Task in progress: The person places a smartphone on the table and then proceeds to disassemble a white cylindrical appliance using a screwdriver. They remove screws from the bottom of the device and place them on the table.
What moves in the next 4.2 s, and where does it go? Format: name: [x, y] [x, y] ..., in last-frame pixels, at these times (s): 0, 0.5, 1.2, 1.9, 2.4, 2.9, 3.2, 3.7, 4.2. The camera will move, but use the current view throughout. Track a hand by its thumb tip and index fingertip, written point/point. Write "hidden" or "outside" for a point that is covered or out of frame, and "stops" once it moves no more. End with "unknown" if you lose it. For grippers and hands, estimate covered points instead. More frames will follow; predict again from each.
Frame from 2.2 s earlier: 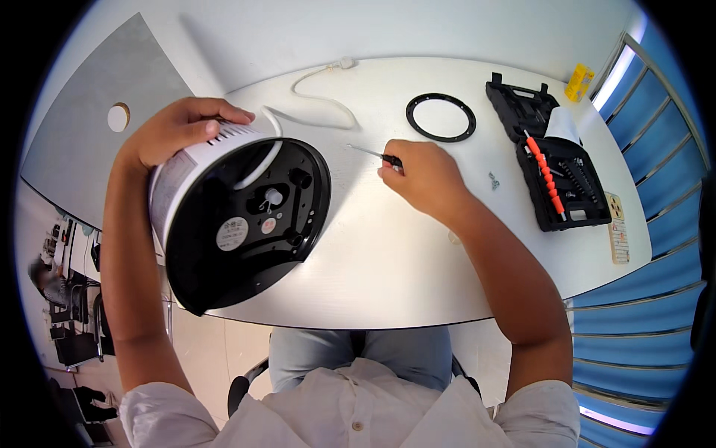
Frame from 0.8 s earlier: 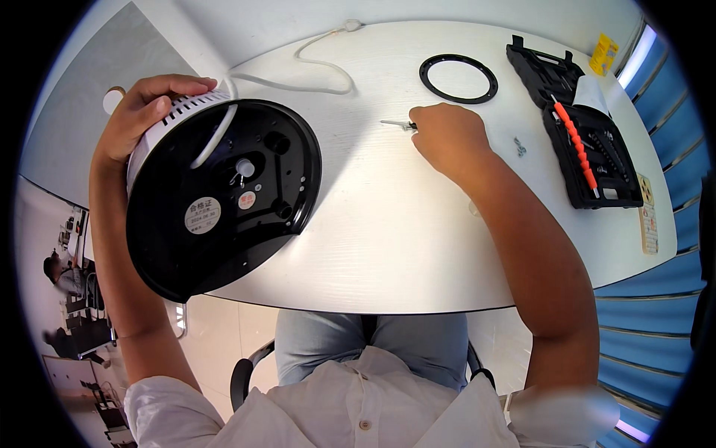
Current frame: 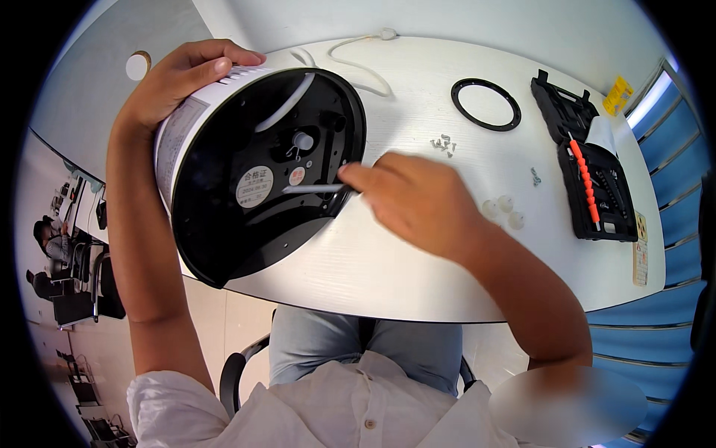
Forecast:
black-handled screwdriver: [341, 187] [365, 180] [362, 175] [358, 178] [360, 177] [354, 179] [356, 177] [355, 175] [359, 172]
left hand: [228, 69]/[254, 62] [225, 75]/[244, 72] [221, 72]/[245, 70] [226, 77]/[243, 74] [230, 76]/[250, 71] [224, 76]/[244, 71] stops
right hand: [378, 191]/[357, 168] [376, 188]/[384, 186] [373, 186]/[384, 182] [359, 189]/[370, 193] [361, 188]/[378, 183] [375, 197]/[379, 191] [367, 188]/[371, 179] [358, 182]/[372, 186] [364, 179]/[373, 192]

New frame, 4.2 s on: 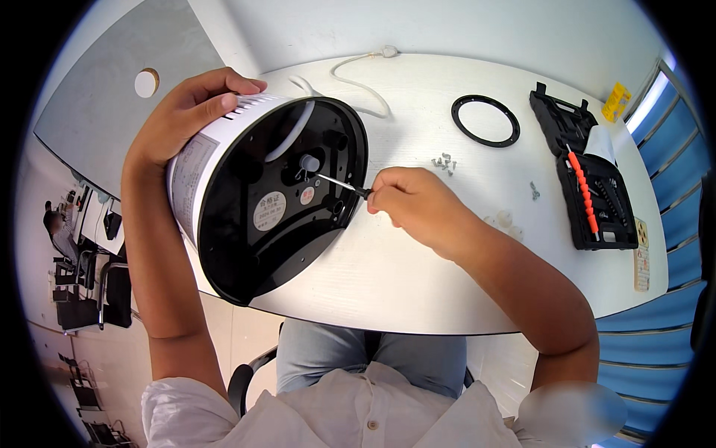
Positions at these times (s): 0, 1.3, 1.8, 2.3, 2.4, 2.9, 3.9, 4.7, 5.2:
right hand: [368, 199]/[378, 212] [392, 192]/[393, 210] [391, 190]/[393, 207] [370, 207]/[382, 218] [371, 209]/[386, 214] [368, 207]/[381, 215] [376, 204]/[390, 206] [383, 201]/[387, 205] [385, 200]/[387, 199]

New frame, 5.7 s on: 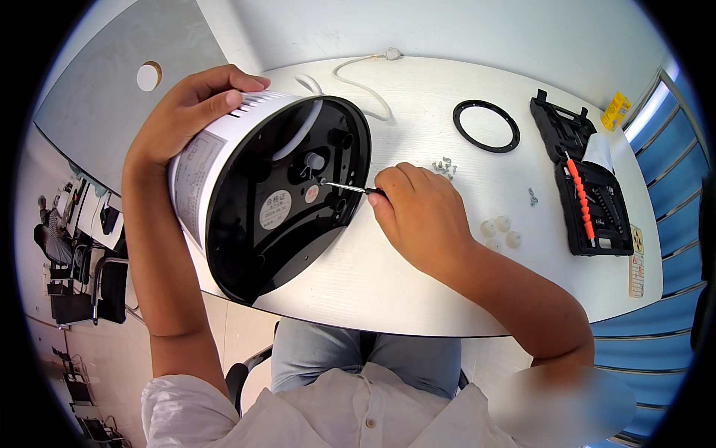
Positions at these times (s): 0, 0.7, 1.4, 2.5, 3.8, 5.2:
black-handled screwdriver: [368, 190] [369, 197] [346, 187] [348, 181] [461, 162] [391, 190]
small silver screw: [323, 181] [324, 182] [316, 161] [322, 153] [433, 148] hidden
left hand: [243, 100]/[257, 95] [244, 103]/[255, 96] [253, 100]/[266, 92] [259, 98]/[270, 91] [253, 97]/[264, 94] [229, 112]/[244, 103]
right hand: [373, 199]/[384, 193] [372, 208]/[384, 193] [328, 192]/[345, 187] [332, 187]/[344, 182] [465, 171]/[471, 168] [402, 196]/[406, 197]

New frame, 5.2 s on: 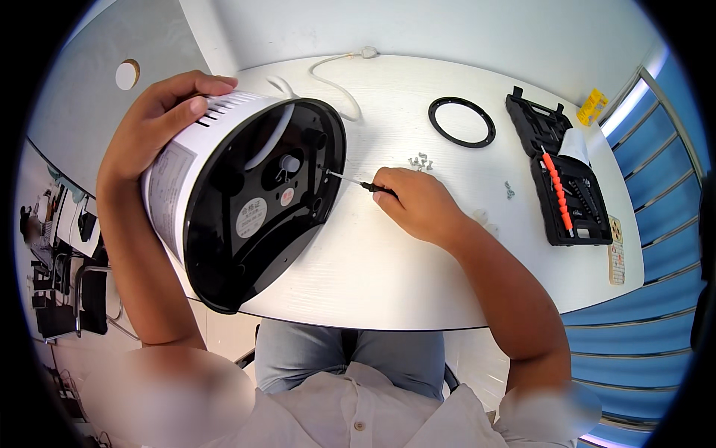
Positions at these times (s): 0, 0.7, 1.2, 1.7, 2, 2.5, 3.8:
white cylindrical appliance with black base: [246, 196] [248, 186] [248, 185] [248, 182] [248, 181] [248, 185] [246, 190]
left hand: [207, 107]/[221, 100] [224, 93]/[237, 87] [231, 90]/[240, 83] [236, 89]/[242, 87] [235, 89]/[244, 87] [232, 91]/[241, 90] [224, 99]/[240, 94]

